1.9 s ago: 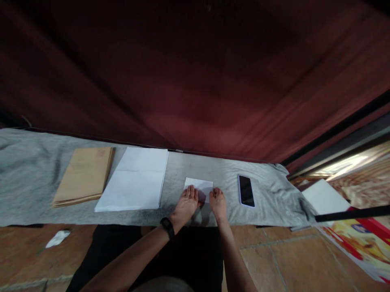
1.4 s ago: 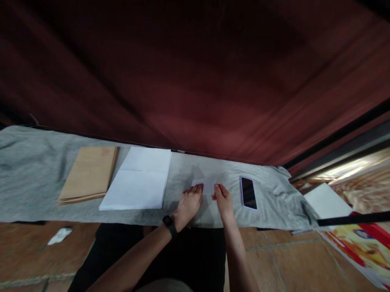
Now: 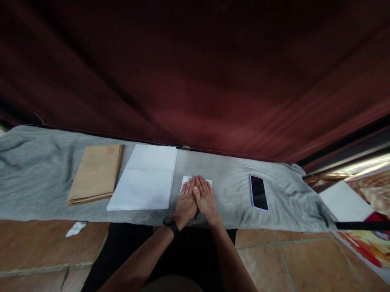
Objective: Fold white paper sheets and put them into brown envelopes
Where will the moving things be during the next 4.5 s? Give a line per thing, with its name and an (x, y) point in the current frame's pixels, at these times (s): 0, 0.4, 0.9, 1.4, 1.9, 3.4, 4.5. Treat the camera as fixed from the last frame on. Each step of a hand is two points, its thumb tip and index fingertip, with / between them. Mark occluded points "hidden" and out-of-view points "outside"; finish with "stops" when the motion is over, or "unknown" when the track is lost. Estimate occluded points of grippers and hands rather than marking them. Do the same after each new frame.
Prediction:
folded white paper: (197, 186) (197, 188) (195, 187) (198, 188) (197, 188) (197, 187) (203, 192)
left hand: (197, 196)/(199, 182) (193, 194)/(190, 180) (201, 194)/(202, 181) (199, 193)/(196, 179) (194, 194)/(191, 180) (188, 186)/(187, 179) (187, 191)/(188, 176)
right hand: (196, 189)/(195, 179) (201, 192)/(205, 180) (208, 193)/(209, 181) (207, 192)/(210, 181) (199, 200)/(202, 187) stops

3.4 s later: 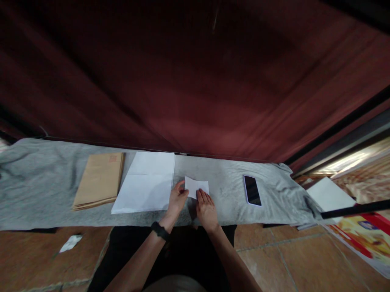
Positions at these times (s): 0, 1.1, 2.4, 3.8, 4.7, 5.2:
folded white paper: (196, 188) (202, 193) (203, 194) (202, 194) (205, 196) (204, 197)
left hand: (188, 187)/(186, 181) (187, 192)/(187, 179) (199, 204)/(193, 189) (193, 210)/(199, 201) (193, 194)/(193, 195) (192, 193)/(194, 194)
right hand: (198, 201)/(197, 191) (199, 199)/(198, 188) (216, 199)/(220, 189) (201, 209)/(200, 197) (219, 196)/(216, 195) (215, 190)/(216, 182)

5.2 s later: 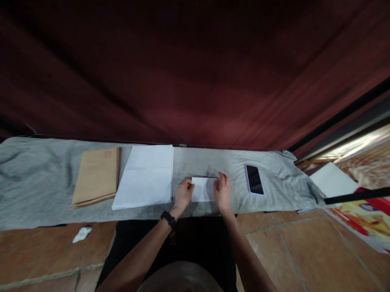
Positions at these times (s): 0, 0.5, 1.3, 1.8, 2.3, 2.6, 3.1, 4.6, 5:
stack of brown envelopes: (97, 175) (97, 175) (97, 175) (97, 175) (97, 175) (97, 175) (97, 175) (93, 177) (83, 171)
left hand: (193, 186)/(194, 187) (191, 184)/(191, 180) (212, 195)/(207, 182) (201, 195)/(196, 181) (194, 194)/(191, 182) (195, 190)/(197, 178) (195, 187)/(196, 182) (88, 181)/(83, 187) (95, 179)/(93, 178)
right hand: (216, 181)/(216, 173) (201, 192)/(203, 180) (211, 193)/(215, 180) (210, 192)/(215, 181) (213, 192)/(217, 181) (215, 188)/(212, 178) (216, 181)/(214, 180) (223, 199)/(219, 195) (223, 199)/(219, 195)

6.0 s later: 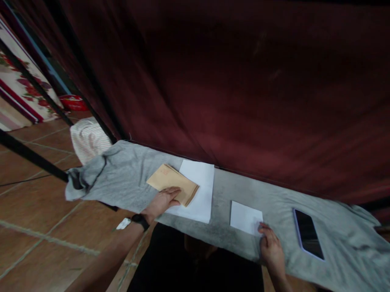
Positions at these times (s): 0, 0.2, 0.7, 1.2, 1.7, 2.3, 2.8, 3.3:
single brown envelope: hidden (170, 186) (173, 189) (189, 202) (202, 213) (215, 226) (220, 224) (224, 229)
left hand: (179, 202)/(182, 193) (179, 199)/(181, 193) (181, 201)/(185, 196) (196, 219)/(205, 216) (210, 235)/(217, 221) (215, 249)/(232, 218) (218, 244)/(232, 216) (219, 248)/(238, 222)
right hand: (264, 239)/(259, 233) (264, 240)/(259, 233) (259, 231)/(256, 222) (231, 240)/(225, 237) (226, 224)/(221, 223) (241, 240)/(236, 231) (249, 237)/(249, 236) (253, 247)/(243, 238)

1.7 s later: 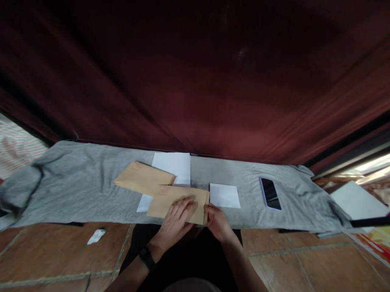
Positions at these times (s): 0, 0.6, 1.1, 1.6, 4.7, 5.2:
single brown envelope: (179, 204) (194, 211) (199, 209) (202, 211) (203, 213) (193, 198)
left hand: (190, 221)/(195, 206) (197, 232)/(210, 200) (199, 226)/(209, 198) (201, 229)/(215, 202) (195, 218)/(212, 202) (190, 207)/(195, 186)
right hand: (203, 207)/(199, 207) (219, 217)/(214, 210) (226, 212)/(226, 211) (228, 220)/(220, 214) unknown

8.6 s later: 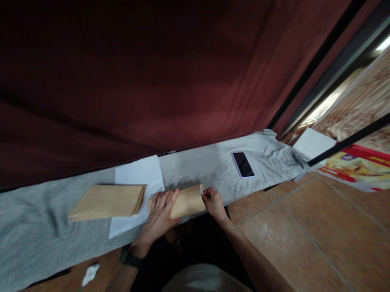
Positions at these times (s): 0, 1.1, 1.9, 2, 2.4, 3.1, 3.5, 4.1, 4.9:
single brown envelope: (177, 204) (188, 176) (193, 183) stops
left hand: (180, 214)/(177, 190) (179, 190)/(164, 176) (195, 189)/(193, 186) (194, 186)/(193, 184) (185, 177)/(185, 179) (193, 173)/(192, 164) (198, 171)/(200, 163) (200, 184)/(203, 175) (201, 211)/(202, 197)
right hand: (203, 195)/(204, 197) (207, 185)/(207, 186) (212, 191)/(212, 185) (208, 193)/(205, 184) (200, 199)/(195, 189) (200, 199)/(194, 189) (200, 198)/(194, 189) (205, 195)/(199, 191) (207, 199)/(201, 195)

